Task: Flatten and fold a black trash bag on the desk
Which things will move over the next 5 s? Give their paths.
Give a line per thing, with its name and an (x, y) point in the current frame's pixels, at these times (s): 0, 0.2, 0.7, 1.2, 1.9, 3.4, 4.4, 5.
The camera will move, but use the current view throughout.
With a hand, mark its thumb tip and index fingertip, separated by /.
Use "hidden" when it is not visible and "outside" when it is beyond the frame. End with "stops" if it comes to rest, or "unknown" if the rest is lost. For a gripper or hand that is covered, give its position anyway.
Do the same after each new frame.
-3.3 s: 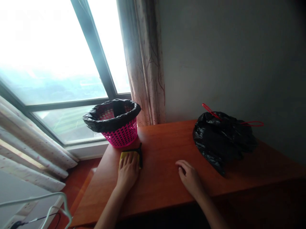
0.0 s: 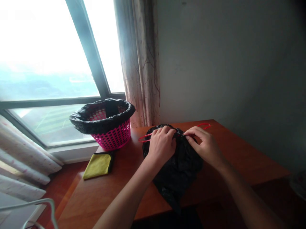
left hand: (174, 139)/(176, 134) (167, 139)/(170, 135) (177, 143)/(179, 136) (178, 146)/(180, 139) (169, 147)/(172, 143) (165, 147)/(166, 145) (157, 142)/(159, 141) (161, 135)/(162, 135)
right hand: (188, 136)/(185, 137) (192, 137)/(188, 138) (183, 137)/(182, 133) (182, 141)/(177, 139) (183, 142)/(176, 136) (184, 145)/(179, 141) (193, 143)/(189, 137) (191, 138)/(187, 137)

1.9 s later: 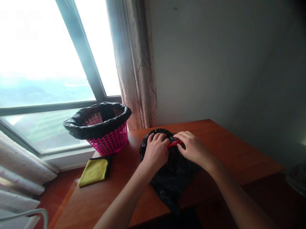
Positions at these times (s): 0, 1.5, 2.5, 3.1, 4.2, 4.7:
left hand: (166, 149)/(170, 145) (162, 149)/(163, 148) (154, 144)/(156, 143) (157, 138)/(158, 137) (144, 145)/(144, 140) (168, 156)/(175, 153)
right hand: (180, 144)/(173, 138) (181, 146)/(176, 142) (189, 144)/(185, 138) (187, 139)/(183, 138) (203, 142)/(198, 139) (190, 172)/(184, 174)

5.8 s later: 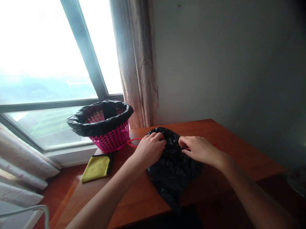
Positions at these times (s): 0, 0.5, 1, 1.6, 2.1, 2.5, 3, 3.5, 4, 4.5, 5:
black trash bag with red drawstring: (174, 167) (174, 167) (174, 167) (174, 166) (173, 166) (174, 166) (173, 166) (173, 163) (177, 162) (165, 162) (161, 161)
left hand: (163, 147)/(163, 149) (167, 146)/(165, 149) (169, 146)/(170, 149) (162, 141)/(159, 138) (157, 147)/(159, 136) (164, 142)/(157, 144) (156, 152)/(155, 142) (127, 152)/(132, 141) (179, 166)/(172, 157) (181, 210)/(176, 203) (178, 199)/(174, 190)
right hand: (185, 150)/(184, 148) (185, 143)/(180, 148) (185, 141)/(180, 146) (187, 144)/(178, 138) (187, 150)/(176, 138) (183, 144)/(179, 143) (190, 147)/(182, 137) unknown

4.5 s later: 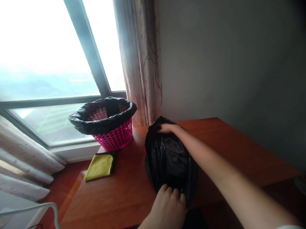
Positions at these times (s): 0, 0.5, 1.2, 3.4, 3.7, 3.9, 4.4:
black trash bag with red drawstring: (171, 162) (167, 162) (175, 180) (129, 166) stops
dark gray garment: (176, 156) (176, 156) (171, 156) (74, 80) (96, 91) (97, 97) hidden
left hand: (188, 213)/(182, 205) (186, 203)/(181, 192) (162, 178)/(162, 153) (94, 103)/(97, 94) (104, 108)/(106, 103) (106, 117)/(105, 119) (109, 126)/(108, 126)
right hand: (157, 133)/(155, 129) (170, 135)/(164, 131) (181, 155)/(174, 140) (78, 83)/(72, 61) unknown

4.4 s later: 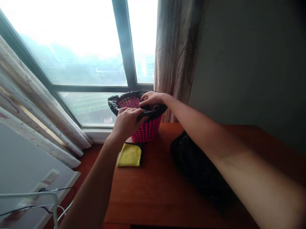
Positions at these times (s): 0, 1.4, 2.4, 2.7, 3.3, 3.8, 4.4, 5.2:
black trash bag with red drawstring: (198, 169) (198, 169) (212, 162) (206, 160) (213, 159) (211, 158) (220, 156) (212, 145)
left hand: (146, 117)/(144, 117) (112, 105)/(119, 108) (171, 150)/(168, 145) (172, 151)/(169, 145) (216, 188)/(220, 183) (218, 188)/(216, 187) (216, 172)/(210, 171) (186, 149)/(188, 151)
right hand: (141, 106)/(142, 102) (172, 100)/(170, 101) (263, 159)/(255, 157) (259, 167)/(251, 165) (250, 166)/(241, 168) (248, 166)/(240, 167) (254, 167)/(245, 164) (231, 193)/(228, 189)

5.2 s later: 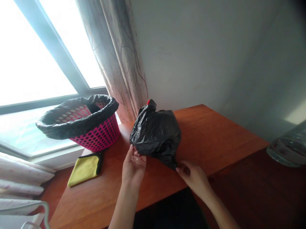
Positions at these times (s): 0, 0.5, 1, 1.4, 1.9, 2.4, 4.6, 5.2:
black trash bag with red drawstring: (157, 134) (152, 133) (145, 133) (155, 136) (163, 132) (163, 112) (174, 162) (174, 161)
left hand: (134, 145)/(135, 147) (129, 148)/(126, 147) (121, 152)/(119, 153) (120, 166)/(117, 163) (123, 162)/(120, 160) (121, 117)/(118, 116) unknown
right hand: (178, 167)/(178, 164) (178, 164)/(174, 168) (182, 154)/(182, 152) (203, 139)/(205, 138) (215, 136)/(217, 135) unknown

